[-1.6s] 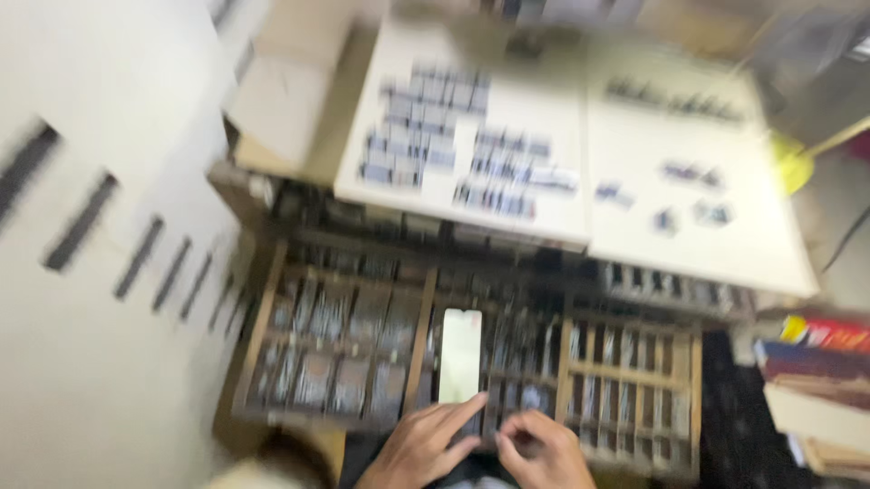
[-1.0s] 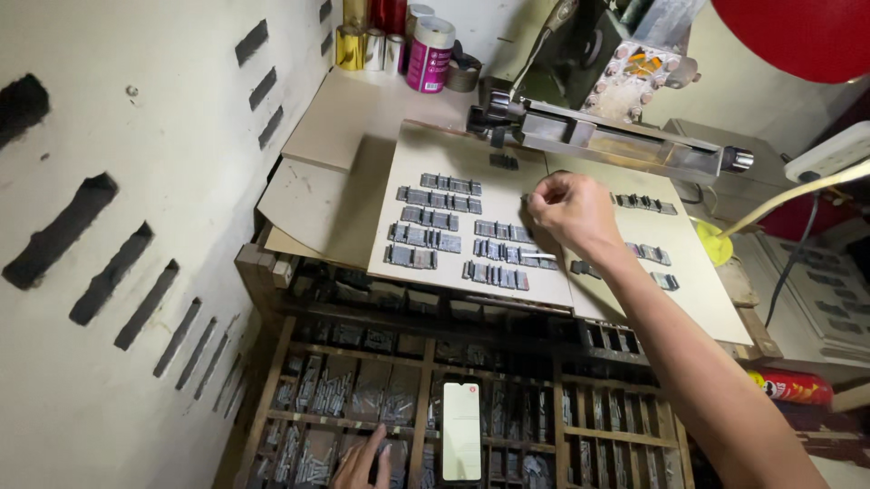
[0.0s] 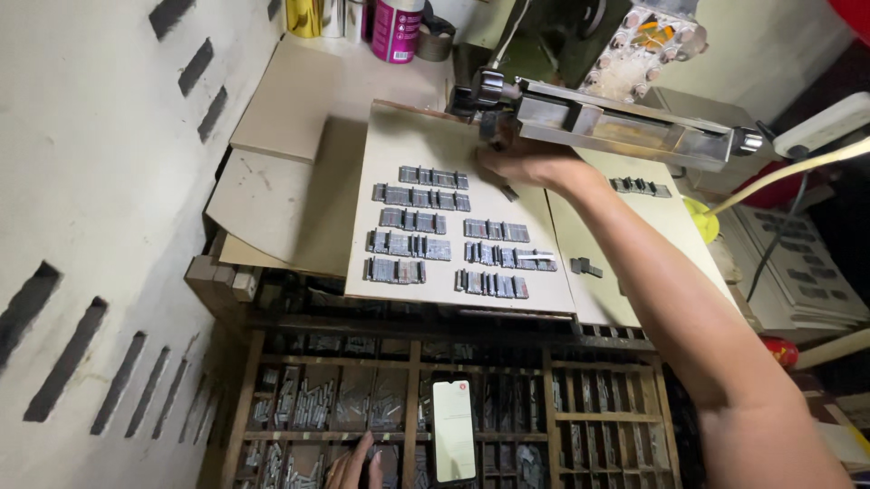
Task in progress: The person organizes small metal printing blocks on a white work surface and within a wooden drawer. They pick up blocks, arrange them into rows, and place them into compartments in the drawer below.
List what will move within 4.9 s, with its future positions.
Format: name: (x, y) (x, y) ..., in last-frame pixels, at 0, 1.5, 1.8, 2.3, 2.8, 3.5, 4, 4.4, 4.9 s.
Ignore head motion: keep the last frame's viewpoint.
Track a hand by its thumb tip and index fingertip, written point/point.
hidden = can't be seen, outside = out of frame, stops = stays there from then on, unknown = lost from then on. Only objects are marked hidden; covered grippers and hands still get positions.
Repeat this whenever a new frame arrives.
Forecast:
short row of metal type: (495, 147) (583, 221) stops
left hand: (380, 455)/(373, 432) (368, 451)/(358, 428) (388, 438)/(384, 425) (612, 257)/(597, 271) (606, 247)/(592, 259) (617, 246)/(604, 254) (631, 247)/(618, 256) (631, 246)/(619, 247) (628, 244)/(621, 243)
right hand: (489, 167)/(494, 165) (599, 216)/(615, 206) (700, 257)/(693, 241) (691, 257)/(685, 235) (698, 257)/(689, 234) (673, 254)/(661, 224) (657, 249)/(640, 224) (705, 257)/(684, 231) (685, 254)/(677, 235)

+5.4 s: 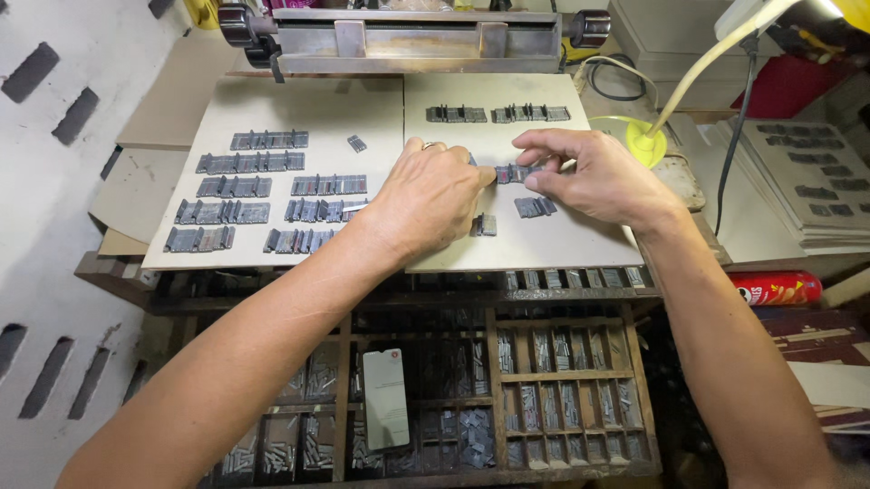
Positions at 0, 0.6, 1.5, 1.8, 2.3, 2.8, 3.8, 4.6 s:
small cluster of metal type: hidden hidden (552, 175) (546, 170) (547, 162) (547, 155) stops
left hand: (475, 179)/(484, 183) (471, 189)/(476, 189) (347, 291)/(360, 238) (276, 359)/(282, 302) (229, 397)/(232, 345) (252, 398)/(258, 353) (505, 210)/(496, 224) (447, 201)/(448, 213)
right hand: (527, 187)/(515, 148) (558, 184)/(543, 138) (556, 184)/(542, 137) (553, 177)/(540, 149) (528, 182)/(524, 159) (562, 186)/(553, 170) (558, 211)/(550, 188) (534, 185)/(521, 145)

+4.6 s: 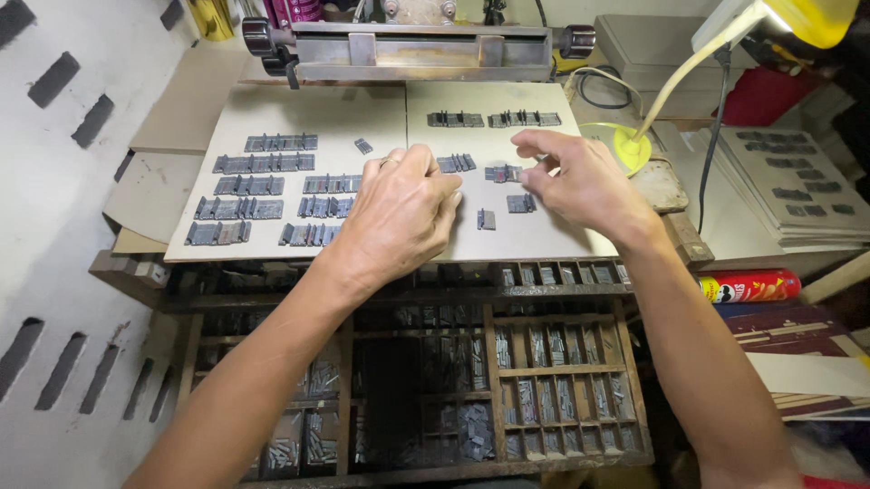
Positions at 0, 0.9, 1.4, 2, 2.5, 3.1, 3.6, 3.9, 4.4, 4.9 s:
bunch of metal type letters: (517, 173) (516, 174) (530, 219) (446, 430) (456, 426) (436, 438) (438, 441) (441, 442) (453, 433) (454, 423)
left hand: (449, 197)/(449, 209) (402, 232)/(407, 204) (432, 250)/(443, 232) (439, 452)/(438, 454) (455, 428)/(464, 412) (432, 440)/(439, 424) (445, 450)/(451, 436) (450, 450)/(456, 437) (457, 437)/(464, 422) (456, 428)/(463, 412)
right hand: (528, 184)/(516, 147) (525, 179)/(528, 148) (530, 228)/(522, 193) (447, 450)/(448, 427) (462, 431)/(467, 419) (443, 446)/(447, 433) (506, 429)/(507, 424) (517, 406)/(519, 402) (606, 353)/(606, 346) (508, 399)/(506, 402)

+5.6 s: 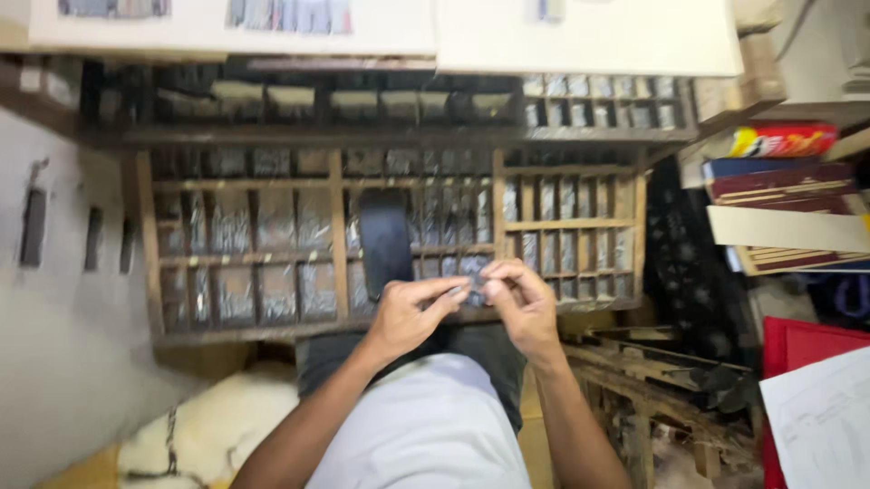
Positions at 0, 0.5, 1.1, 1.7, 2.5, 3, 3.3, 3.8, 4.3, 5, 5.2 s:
bunch of metal type letters: (461, 288) (444, 285) (455, 286) (484, 291) (469, 295) (470, 297) (467, 297) (464, 291) (461, 294) stops
left hand: (458, 293)/(469, 280) (449, 295)/(454, 278) (461, 297)/(467, 281) (480, 290)/(497, 279) (470, 298)/(484, 284) (473, 303)/(485, 287) (470, 304)/(479, 291) (471, 298)/(478, 286) (469, 302)/(474, 289) stops
right hand: (487, 280)/(489, 275) (525, 168)/(523, 166) (517, 266)/(532, 254) (557, 262)/(562, 247) (508, 293)/(507, 289) (536, 297)/(535, 289) (546, 185)/(545, 184) (537, 246)/(547, 241) (540, 271)/(561, 274) (551, 284)/(554, 278) (585, 209)/(589, 202)

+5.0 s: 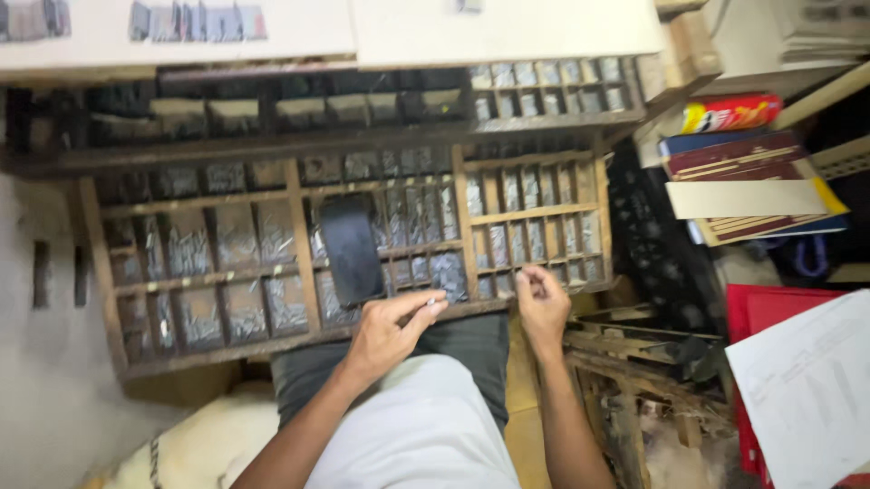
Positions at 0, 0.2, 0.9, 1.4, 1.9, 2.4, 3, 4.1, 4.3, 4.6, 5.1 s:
bunch of metal type letters: (432, 302) (431, 300) (425, 287) (430, 283) (430, 293) (440, 295) (444, 300) (446, 298) (444, 297) (443, 279) (423, 249)
left hand: (436, 304)/(446, 291) (435, 303)/(444, 289) (430, 293)/(438, 279) (428, 286)/(439, 271) (427, 296)/(438, 275) (435, 300)/(447, 284) (437, 305)/(449, 293) (443, 303)/(450, 289) (439, 302)/(446, 288) (443, 282)/(455, 267) (421, 253)/(434, 236)
right hand: (523, 274)/(526, 268) (548, 197)/(552, 190) (549, 157)/(549, 153) (464, 272)/(462, 266) (434, 297)/(434, 286) (448, 296)/(449, 292) (453, 301)/(453, 297) (533, 293)/(552, 276) (531, 295)/(552, 277) (512, 279)/(527, 260) (505, 232)/(506, 222)

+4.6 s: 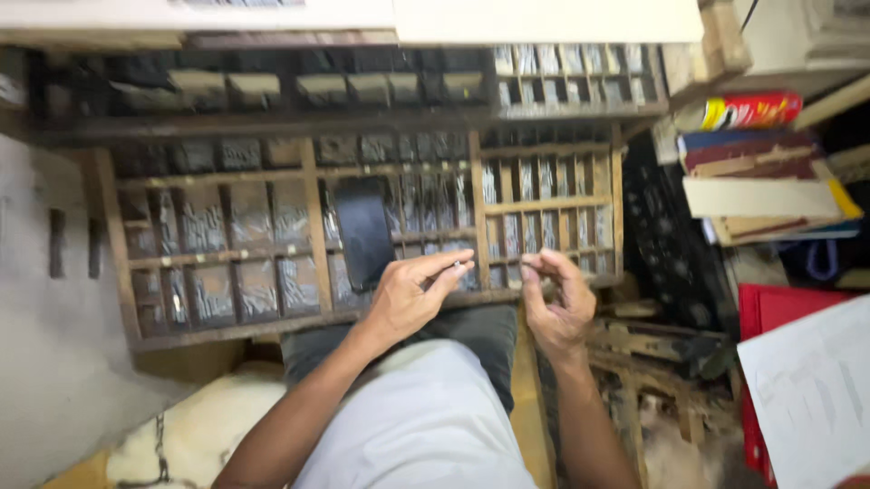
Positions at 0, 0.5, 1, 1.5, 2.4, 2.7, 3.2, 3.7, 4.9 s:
bunch of metal type letters: (459, 264) (441, 233) (444, 224) (448, 243) (453, 248) (460, 242) (434, 257) (298, 229) hidden
left hand: (460, 267)/(472, 253) (439, 237)/(453, 221) (441, 226)/(455, 208) (446, 250)/(461, 230) (448, 255)/(460, 233) (454, 251)/(464, 230) (441, 259)/(450, 241) (305, 230)/(308, 227) (290, 191)/(293, 172)
right hand: (527, 267)/(544, 248) (520, 221)/(522, 210) (461, 225)/(459, 214) (454, 249)/(458, 243) (594, 245)/(600, 234) (550, 233)/(553, 221) (437, 260)/(440, 247) (425, 266)/(423, 245) outside

